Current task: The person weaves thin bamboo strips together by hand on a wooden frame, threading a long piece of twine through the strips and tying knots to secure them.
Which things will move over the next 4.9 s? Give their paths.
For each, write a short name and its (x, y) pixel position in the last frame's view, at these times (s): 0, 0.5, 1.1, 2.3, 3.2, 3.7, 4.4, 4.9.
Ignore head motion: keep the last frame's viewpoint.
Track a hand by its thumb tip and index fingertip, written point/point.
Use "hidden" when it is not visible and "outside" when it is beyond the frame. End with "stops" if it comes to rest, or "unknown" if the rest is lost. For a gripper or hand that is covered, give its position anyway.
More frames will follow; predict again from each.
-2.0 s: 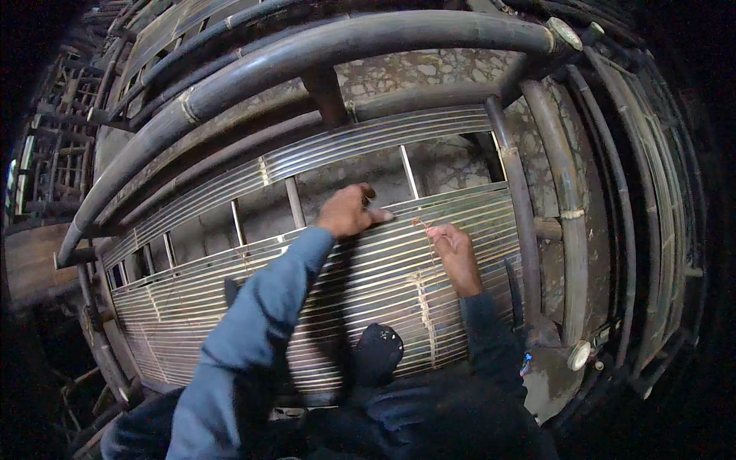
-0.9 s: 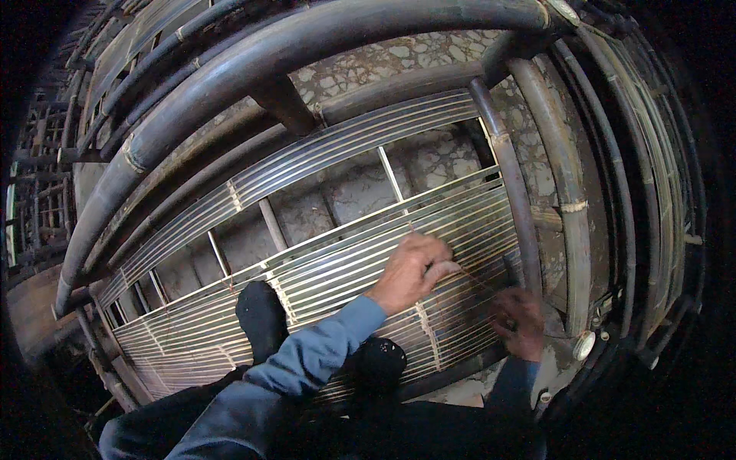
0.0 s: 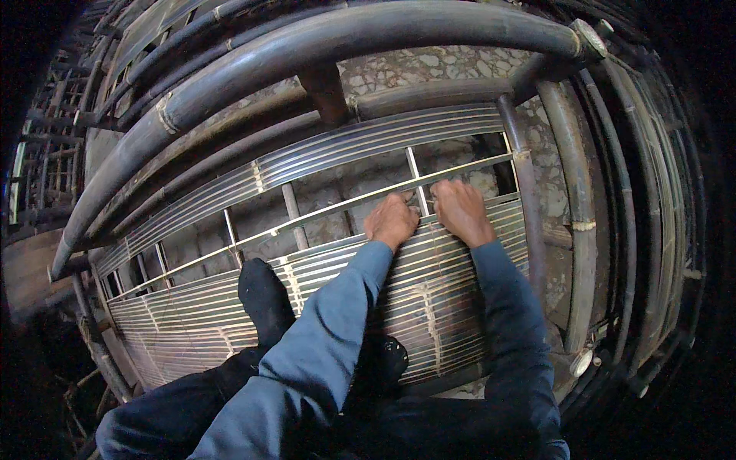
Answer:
thin brown twine: (428, 205) (423, 220) (439, 218) (540, 330) (468, 255) (485, 272) (508, 254) (451, 236)
thin bamboo strip: (313, 214) (313, 214) (313, 214) (313, 214) (313, 214) (313, 214) (280, 248) (283, 249)
left hand: (413, 211)/(410, 196) (409, 211)/(410, 209) (417, 215)/(418, 219) (450, 246)/(452, 224) (458, 267)/(459, 241) (449, 222)/(446, 215) (412, 213)/(406, 215) (413, 211)/(402, 215)
right hand: (441, 197)/(441, 196) (438, 204)/(432, 209) (471, 225)/(468, 224) (638, 426)/(644, 415) (487, 246)/(479, 253) (539, 280)/(524, 288) (600, 259)/(590, 252) (481, 215)/(473, 202)

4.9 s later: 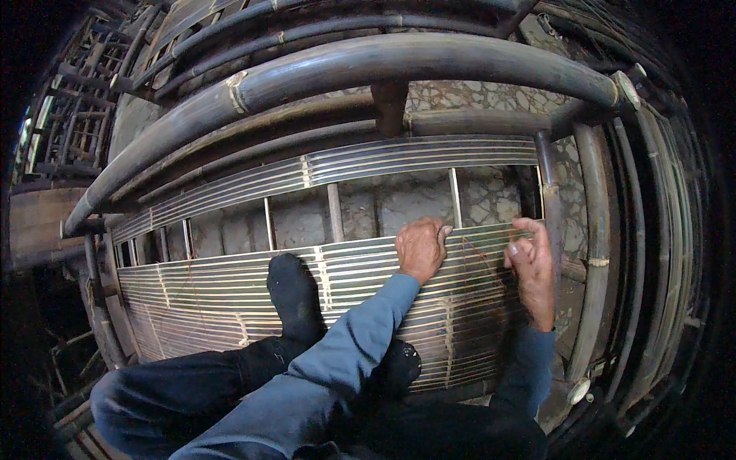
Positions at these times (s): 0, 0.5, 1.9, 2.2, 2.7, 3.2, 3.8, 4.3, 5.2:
thin brown twine: (485, 255) (459, 212) (574, 319) (557, 331) (499, 282) (490, 278) (471, 234) (459, 214) (464, 221)
thin bamboo strip: (324, 245) (340, 241) (340, 241) (340, 241) (340, 241) hidden hidden hidden hidden
thin bamboo strip: hidden hidden hidden hidden (337, 180) (339, 237) (335, 235) (342, 235) (342, 235)
left hand: (449, 228)/(438, 230) (446, 215)/(444, 207) (456, 225)/(452, 203) (503, 274)/(479, 281) (430, 198)/(416, 162) (432, 218)/(419, 222) (432, 224)/(435, 220) (447, 217)/(447, 213) (456, 216)/(453, 214)
right hand: (515, 240)/(509, 227) (472, 209)/(473, 207) (652, 411)/(656, 398) (646, 416)/(640, 414) (537, 312)/(527, 316) (522, 304)/(508, 308) (487, 213)/(489, 215) (467, 210)/(467, 208) (474, 225)/(477, 215)

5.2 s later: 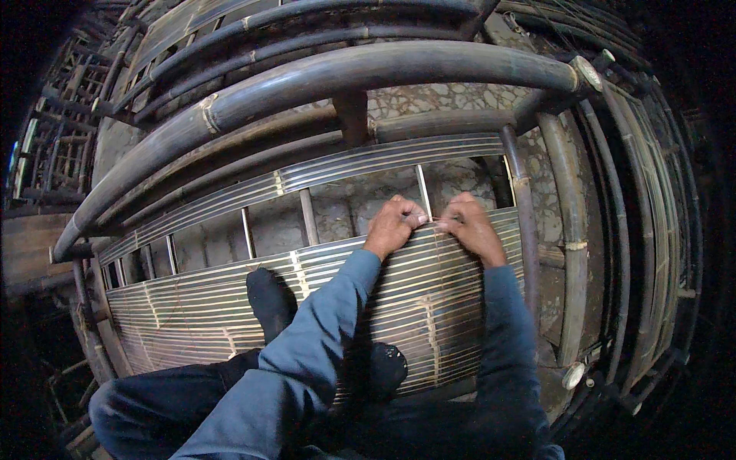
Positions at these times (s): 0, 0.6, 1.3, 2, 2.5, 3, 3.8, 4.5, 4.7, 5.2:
thin brown twine: (434, 222) (552, 302) (488, 289) (448, 237) (444, 191) (426, 207) (540, 294) (432, 247) stops
thin bamboo strip: hidden hidden (306, 187) (308, 240) (307, 240) (301, 241) (301, 241) (301, 241) (301, 241) (259, 256)
left hand: (424, 218)/(422, 216) (418, 215)/(416, 211) (406, 202)/(391, 165) (428, 218)/(418, 219) (413, 204)/(406, 193) (413, 208)/(413, 204) (418, 209)/(415, 199) (380, 227)/(384, 203) (226, 206)/(231, 192) (215, 266)/(216, 259)
right hand: (444, 225)/(445, 214) (635, 361)/(638, 347) (546, 341)/(541, 329) (451, 250)/(450, 221) (458, 194)/(458, 187) (439, 199)/(445, 196) (611, 355)/(612, 344) (481, 367)/(478, 370) (498, 339)/(507, 329) (277, 289)/(286, 284)

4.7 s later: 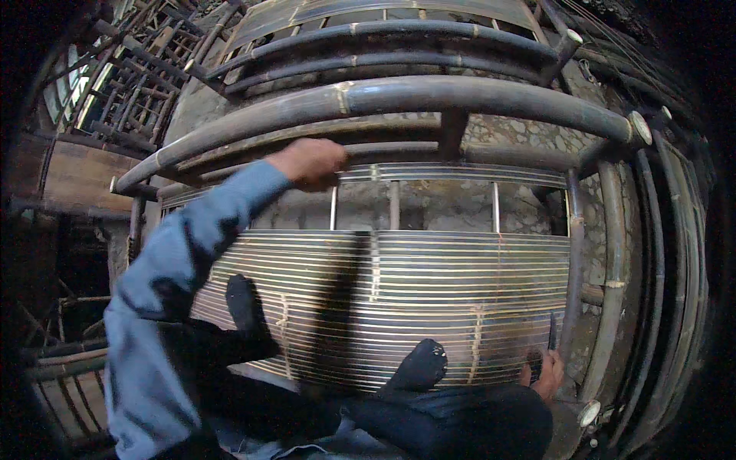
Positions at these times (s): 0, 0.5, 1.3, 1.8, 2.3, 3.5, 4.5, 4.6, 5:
thin brown twine: hidden (334, 261) (345, 261) (339, 267) (367, 271) (316, 253) (350, 246) (350, 246) (344, 251)
thin bamboo strip: (375, 231) (336, 242) (339, 231) (333, 223) stops
left hand: (328, 182)/(334, 172) (292, 237)/(293, 232) (296, 236)/(301, 224) (306, 246)/(310, 236) (338, 281)/(353, 265) (261, 254)/(272, 247) (344, 236)/(347, 236) (344, 233)/(344, 236) (328, 234)/(332, 233)
right hand: (534, 359)/(544, 351) (351, 268)/(361, 266) (357, 268)/(360, 269) (359, 294)/(358, 295) (396, 272)/(397, 276) (360, 270)/(359, 266) (357, 232)/(361, 234) (357, 232)/(361, 233) (362, 246)/(362, 260)

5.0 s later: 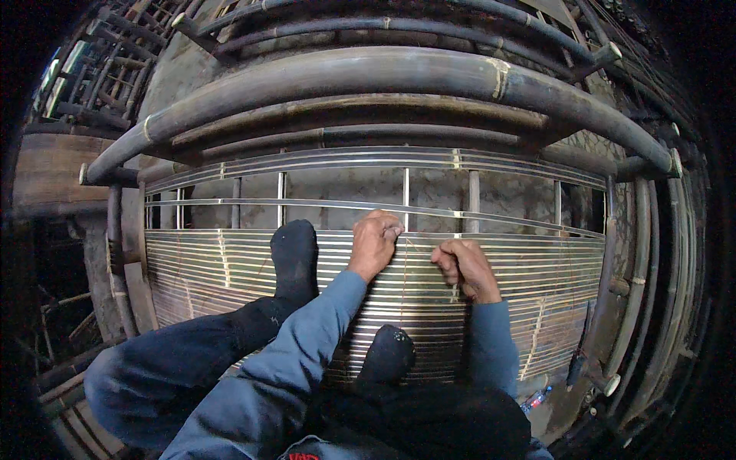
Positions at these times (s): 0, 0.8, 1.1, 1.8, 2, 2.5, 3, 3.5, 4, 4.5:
thin brown twine: (414, 245) (425, 240) (560, 297) (448, 215) (422, 204) (412, 198) (426, 233) (406, 250) stops
thin bamboo strip: (374, 207) (374, 207) (374, 207) (376, 212) (380, 215) (368, 213) (377, 208) (340, 197) stops
thin bamboo strip: (374, 204) (374, 204) (374, 204) (376, 207) (380, 210) (368, 208) (376, 203) (338, 193) stops
left hand: (394, 224)/(398, 223) (420, 228)/(414, 233) (427, 223)/(421, 220) (398, 193)/(400, 186) (401, 202)/(405, 191) (398, 196)/(400, 195) (407, 198)/(408, 194) (348, 221)/(335, 202) (313, 277)/(317, 279) (265, 238)/(264, 223)
right hand: (441, 241)/(439, 257) (434, 247)/(441, 248) (631, 332)/(625, 331) (461, 220)/(455, 201) (441, 196)/(440, 191) (426, 194)/(421, 201) (470, 356)/(466, 357) (503, 339)/(507, 335) (296, 240)/(298, 252) (325, 263)/(325, 272)

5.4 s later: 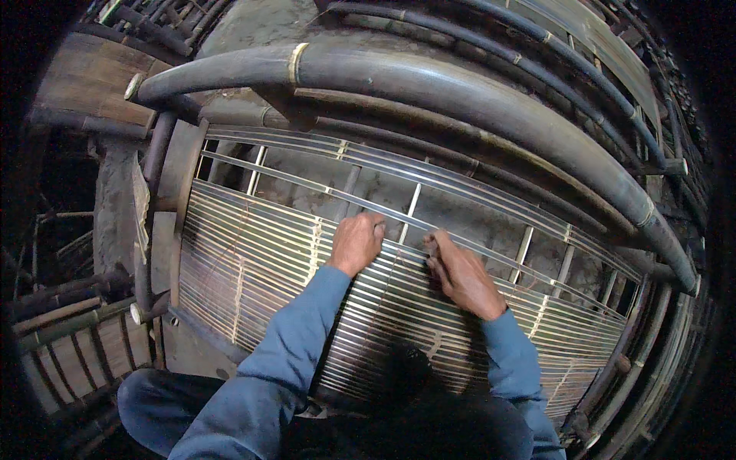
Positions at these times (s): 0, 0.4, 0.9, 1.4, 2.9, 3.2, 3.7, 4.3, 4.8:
thin brown twine: (408, 247) (401, 237) (405, 237) (438, 280) (416, 219) (415, 222) (416, 244) (416, 244) hidden
thin brown twine: (241, 221) (241, 221) (241, 221) (241, 221) (241, 221) (241, 221) (248, 216) (256, 210) (256, 239)
thin bamboo strip: (420, 222) (420, 222) (420, 222) (420, 222) (422, 218) (422, 217) (406, 193) stops
left hand: (382, 225)/(384, 217) (391, 229)/(397, 222) (391, 233)/(393, 234) (396, 224)/(397, 224) (407, 199)/(406, 197) (407, 212)/(406, 211) (267, 249)/(276, 233) (262, 222)/(251, 216) (259, 256)/(263, 253)
right hand: (432, 256)/(429, 243) (414, 236)/(419, 235) (417, 232)/(407, 229) (517, 357)/(507, 363) (430, 209)/(426, 215) (422, 232)/(424, 231) (435, 366)/(436, 364) (397, 299)/(392, 278) (266, 219)/(260, 218)

